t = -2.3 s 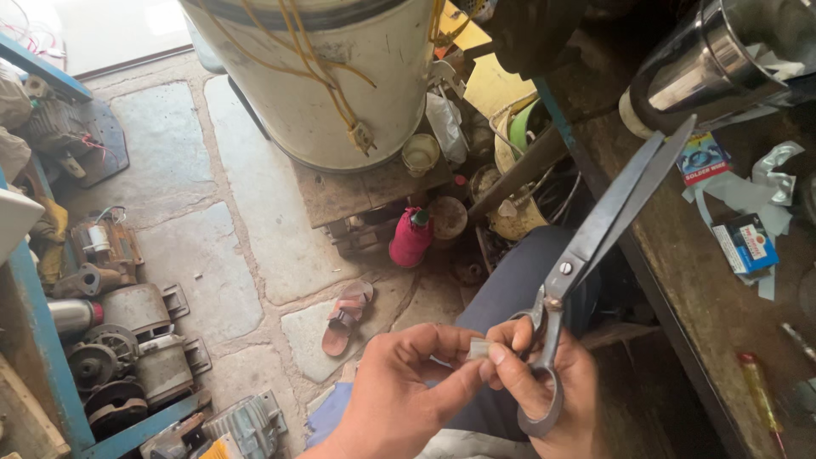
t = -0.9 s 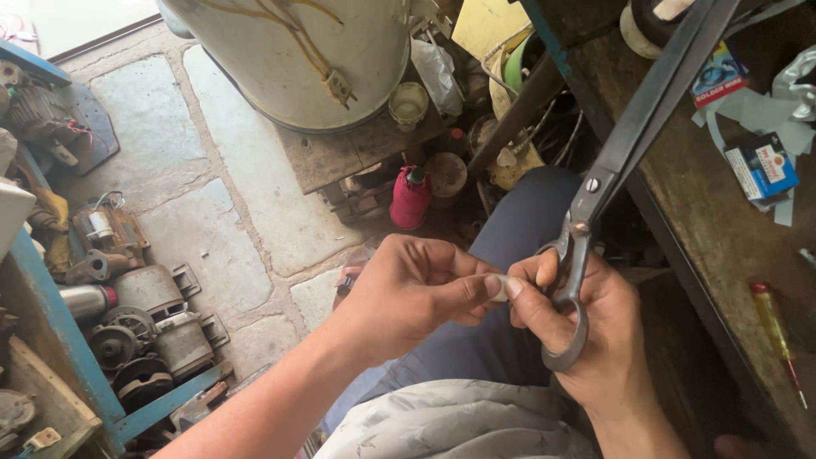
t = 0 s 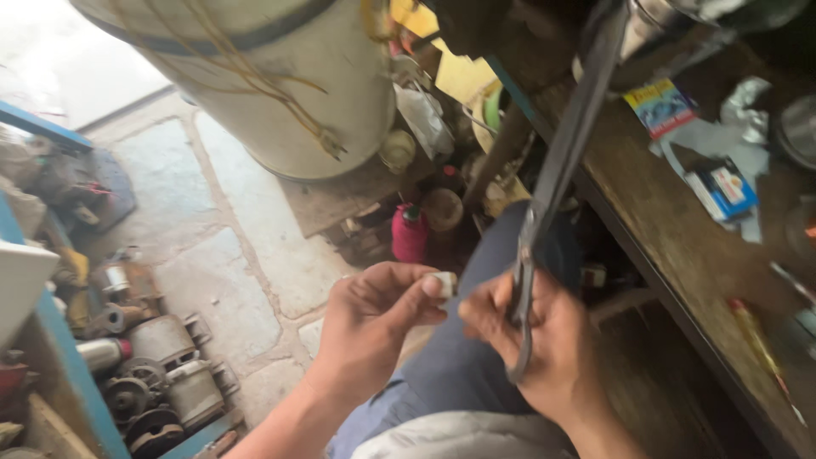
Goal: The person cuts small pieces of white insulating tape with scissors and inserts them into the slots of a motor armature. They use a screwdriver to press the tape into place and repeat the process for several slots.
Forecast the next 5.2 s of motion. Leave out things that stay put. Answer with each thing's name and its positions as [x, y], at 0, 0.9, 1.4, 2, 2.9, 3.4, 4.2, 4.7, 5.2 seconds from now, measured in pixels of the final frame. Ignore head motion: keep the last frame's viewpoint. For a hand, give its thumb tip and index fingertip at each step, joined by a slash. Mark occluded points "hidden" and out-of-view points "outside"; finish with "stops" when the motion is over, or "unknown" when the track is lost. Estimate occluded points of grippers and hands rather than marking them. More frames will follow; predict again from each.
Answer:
large metal scissors: [535, 229] [384, 324] [378, 323] [375, 325] [380, 324] [375, 327] outside outside outside
small piece of white insulating tape: [445, 284] [328, 257] [323, 257] [324, 259] [327, 258] [316, 262] [615, 422] outside outside
left hand: [431, 279]/[443, 281] [316, 260]/[328, 252] [312, 262]/[324, 253] [308, 263]/[324, 255] [314, 260]/[330, 254] [303, 266]/[320, 257] [601, 395]/[607, 388] outside outside
right hand: [481, 316]/[503, 318] [396, 393]/[408, 394] [379, 395]/[406, 398] [388, 397]/[407, 402] [382, 398]/[409, 401] [372, 399]/[401, 406] outside outside outside

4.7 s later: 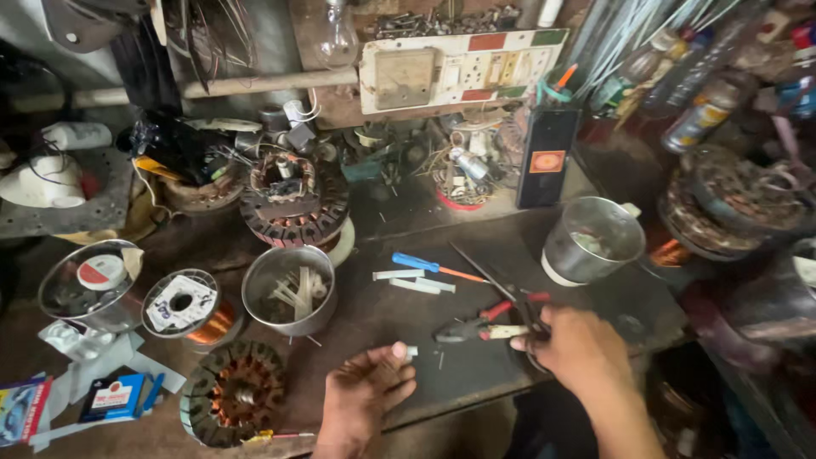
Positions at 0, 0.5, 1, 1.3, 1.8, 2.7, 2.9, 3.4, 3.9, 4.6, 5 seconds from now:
large metal scissors: [516, 302] [507, 285] stops
small piece of white insulating tape: [411, 351] [401, 325] [396, 347] [387, 363] [383, 391] [379, 398] [370, 398] [350, 396] [317, 395] [305, 412] [315, 398]
left hand: [400, 349]/[405, 355] [393, 318]/[398, 333] [388, 340]/[398, 354] [380, 378]/[384, 367] [376, 401]/[372, 385] [372, 410]/[367, 403] [371, 412]/[369, 395] [343, 411]/[338, 389] [300, 412]/[292, 400] [288, 421]/[281, 414] [302, 413]/[298, 396]
right hand: [517, 344]/[550, 333] [415, 336]/[415, 307] [399, 357]/[399, 339] [396, 367]/[398, 350] [394, 391]/[396, 377] [391, 394]/[392, 386] [385, 403]/[381, 395] [362, 396]/[359, 381] [326, 394]/[327, 372] [319, 399]/[321, 388] [328, 402]/[332, 378]

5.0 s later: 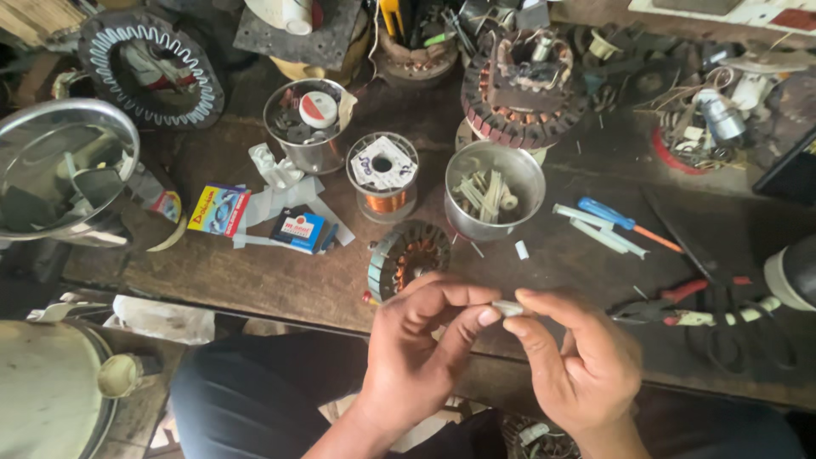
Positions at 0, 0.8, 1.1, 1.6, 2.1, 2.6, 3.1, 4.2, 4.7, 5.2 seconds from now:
small piece of white insulating tape: [507, 309] [502, 325] [499, 325] [482, 347] [460, 355] [431, 328] [572, 319] [550, 268] [549, 274] [549, 274]
small copper-wound motor armature with shaft: [411, 261] [411, 261] [411, 261] [411, 261] [411, 261] [411, 267] [418, 258] [445, 296] [444, 294] [439, 289]
yellow tester screwdriver with red cap: [372, 298] [372, 298] [372, 298] [372, 298] [372, 298] [408, 318] [546, 304] stops
left hand: [491, 317]/[492, 300] [487, 339]/[479, 289] [485, 339]/[489, 308] [472, 354]/[472, 331] [419, 355]/[406, 314] [385, 258]/[380, 235] [393, 263]/[394, 217] [413, 327]/[432, 262] [432, 315]/[427, 250] [429, 308]/[419, 240]
right hand: [517, 318]/[534, 298] [501, 328]/[509, 300] [497, 336]/[510, 305] [496, 357]/[497, 328] [467, 358]/[462, 347] [457, 338]/[437, 323] [585, 321]/[585, 309] [560, 278]/[553, 269] [568, 276]/[566, 265] [464, 311]/[458, 272]

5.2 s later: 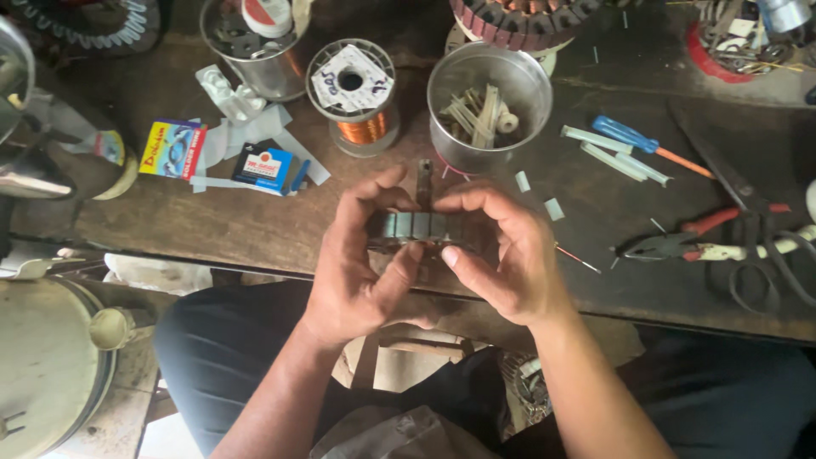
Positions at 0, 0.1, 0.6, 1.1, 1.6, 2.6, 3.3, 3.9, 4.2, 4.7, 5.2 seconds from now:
small piece of white insulating tape: [553, 209] [553, 209] [553, 209] [553, 209] [553, 209] [553, 209] [518, 211] [482, 212] [457, 218] [453, 224] [448, 232]
small copper-wound motor armature with shaft: [423, 229] [422, 233] [420, 235] [432, 293] [449, 297] [416, 244] [417, 213] stops
left hand: [412, 252]/[397, 173] [412, 255]/[391, 173] [403, 261]/[362, 179] [422, 297]/[399, 267] [416, 319]/[420, 291] [405, 264]/[390, 224] [398, 220]/[386, 172] [410, 219]/[401, 172] [416, 232]/[407, 174] [416, 236]/[408, 178] [417, 246]/[408, 185]
right hand: [453, 254]/[446, 210] [444, 256]/[439, 213] [435, 255]/[437, 215] [430, 297]/[458, 257] [482, 324]/[480, 304] [558, 228]/[555, 201] [569, 212]/[554, 198] [492, 211]/[491, 204] [470, 207]/[472, 206] [466, 214]/[469, 215] [472, 224]/[457, 223]

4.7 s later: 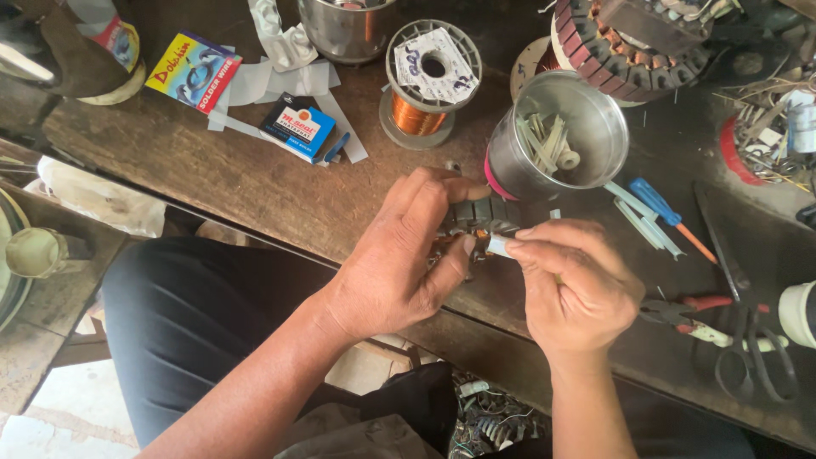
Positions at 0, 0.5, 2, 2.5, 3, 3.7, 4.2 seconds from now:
small piece of white insulating tape: [500, 246] [493, 253] [485, 238] [487, 238] [492, 235] [497, 235] [500, 238]
small copper-wound motor armature with shaft: [469, 223] [467, 228] [469, 221] [474, 223] [478, 221] [483, 217] [489, 218]
left hand: [464, 250]/[479, 188] [460, 260]/[475, 195] [463, 251]/[475, 192] [465, 254]/[476, 195] [475, 254]/[485, 184] [482, 254]/[485, 181] [482, 262]/[491, 188]
right hand: [513, 239]/[520, 243] [517, 251]/[509, 247] [503, 231]/[505, 231] [525, 232]/[504, 230] [530, 227]/[509, 223] [519, 217]/[515, 221] [523, 223]/[518, 225]

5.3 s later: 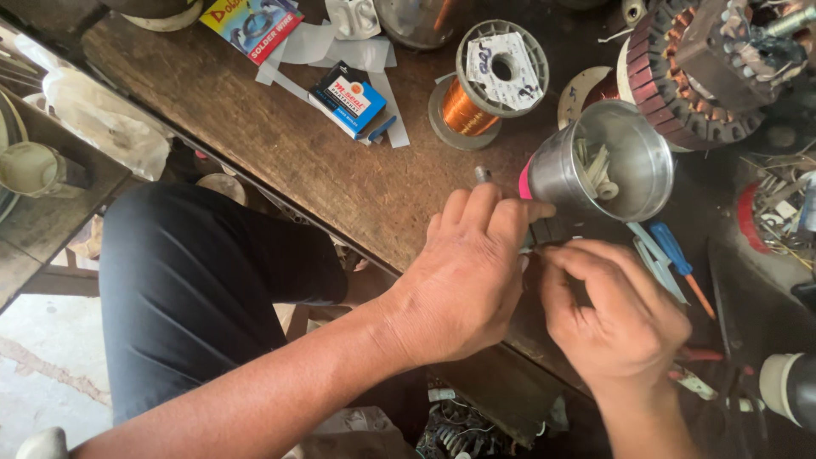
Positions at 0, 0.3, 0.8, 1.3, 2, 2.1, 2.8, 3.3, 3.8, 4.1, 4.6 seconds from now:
small piece of white insulating tape: [529, 251] [530, 252] [543, 239] [539, 225] [535, 229] [532, 222] [475, 229] [456, 233] [470, 246] [476, 242] [475, 242]
small copper-wound motor armature with shaft: [532, 233] [534, 234] [526, 223] [521, 213] [519, 216] [514, 210] [481, 222] [475, 224] [478, 233] stops
left hand: [504, 272]/[540, 199] [503, 275]/[541, 206] [505, 250]/[531, 180] [496, 237]/[525, 176] [496, 242]/[527, 183] [495, 234]/[528, 174] [461, 242]/[476, 197] [446, 240]/[461, 193] [456, 260]/[480, 213] [468, 256]/[489, 207] [471, 250]/[488, 214]
right hand: [556, 251]/[559, 247] [558, 252]/[558, 254] [565, 251]/[572, 233] [566, 231]/[556, 214] [553, 232]/[563, 219] [551, 227]/[557, 212] [503, 264]/[529, 210] [473, 262]/[522, 215] [477, 266]/[524, 228] [484, 261]/[527, 226] [489, 254]/[531, 228]

